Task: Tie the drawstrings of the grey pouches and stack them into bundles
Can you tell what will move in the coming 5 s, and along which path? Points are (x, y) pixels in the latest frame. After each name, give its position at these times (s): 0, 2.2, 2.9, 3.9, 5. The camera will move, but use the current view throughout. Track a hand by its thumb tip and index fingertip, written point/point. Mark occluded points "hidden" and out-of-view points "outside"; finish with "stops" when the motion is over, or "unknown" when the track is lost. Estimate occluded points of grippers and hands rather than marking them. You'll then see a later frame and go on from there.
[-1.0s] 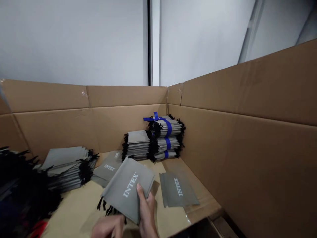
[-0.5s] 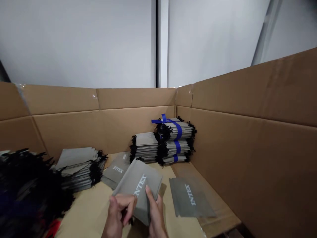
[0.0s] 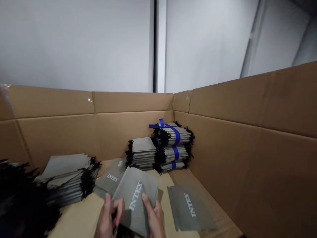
stack of grey INTEX drawstring pouches: (135, 198) (129, 186) (130, 188) (130, 187) (135, 185)
left hand: (110, 195)/(116, 226) (127, 186)/(124, 184) (127, 187)/(125, 185) (126, 186)/(124, 185) (131, 196)/(132, 202)

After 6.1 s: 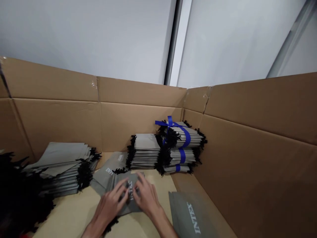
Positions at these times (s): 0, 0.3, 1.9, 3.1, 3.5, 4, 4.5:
left hand: (123, 190)/(126, 192) (122, 188)/(124, 193) (125, 184)/(119, 176) (126, 189)/(120, 179) stops
right hand: (135, 190)/(133, 188) (134, 191)/(131, 192) (139, 191)/(146, 171) (140, 188)/(139, 179) (139, 192)/(139, 181) stops

